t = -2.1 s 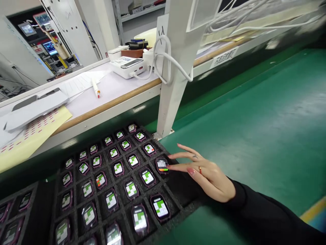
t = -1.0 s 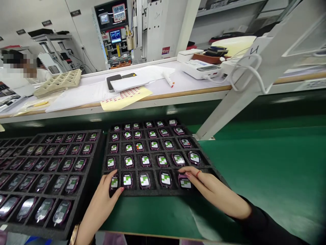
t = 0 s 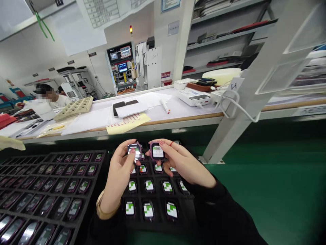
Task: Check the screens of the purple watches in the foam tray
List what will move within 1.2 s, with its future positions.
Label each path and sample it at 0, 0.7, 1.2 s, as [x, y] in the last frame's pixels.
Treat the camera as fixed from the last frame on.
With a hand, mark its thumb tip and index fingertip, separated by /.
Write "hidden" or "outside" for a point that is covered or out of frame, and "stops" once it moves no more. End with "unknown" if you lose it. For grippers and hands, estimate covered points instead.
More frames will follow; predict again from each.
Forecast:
purple smartwatch: [134, 151] [144, 148] [140, 149]
left hand: [135, 148]/[135, 141] [142, 146]/[143, 140] [142, 146]/[143, 141]

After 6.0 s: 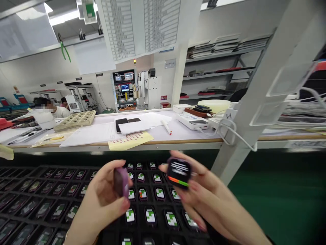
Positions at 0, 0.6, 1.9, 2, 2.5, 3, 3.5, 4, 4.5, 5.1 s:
purple smartwatch: [121, 182] [144, 166] [141, 166] [141, 166] [141, 165] [142, 166] [142, 168] [131, 186] [110, 242] hidden
purple smartwatch: hidden [162, 165] [157, 166] [157, 166] [156, 165] [156, 165] [156, 167] [170, 188] outside hidden
purple smartwatch: [127, 242] [127, 242] [127, 242] [127, 242] [127, 242] [127, 242] [127, 242] [127, 242] [127, 242] outside
left hand: [128, 189]/[122, 163] [144, 166]/[144, 154] [148, 172]/[142, 154] [149, 172]/[142, 154] [147, 169]/[143, 155] [146, 170]/[145, 157] [145, 168]/[144, 158] [134, 189]/[132, 176] [111, 233]/[111, 228] [122, 235]/[128, 241]

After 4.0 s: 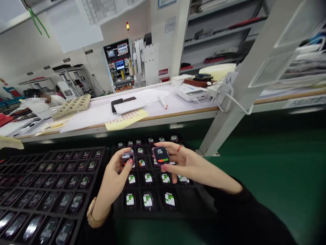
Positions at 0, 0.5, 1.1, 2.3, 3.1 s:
purple smartwatch: [127, 158] [117, 200] hidden hidden hidden
purple smartwatch: [161, 155] [194, 199] hidden [191, 200] [191, 200]
purple smartwatch: [130, 199] [130, 199] [130, 202] [135, 147] [135, 146]
purple smartwatch: [170, 199] [170, 199] [170, 204] [158, 146] [155, 143]
left hand: [130, 160]/[129, 150] [116, 193]/[117, 191] [125, 194]/[131, 197] [135, 144]/[135, 137] [132, 145]/[134, 136]
right hand: [162, 166]/[154, 146] [194, 196]/[185, 186] [173, 191]/[172, 201] [156, 136]/[149, 140] [153, 141]/[148, 135]

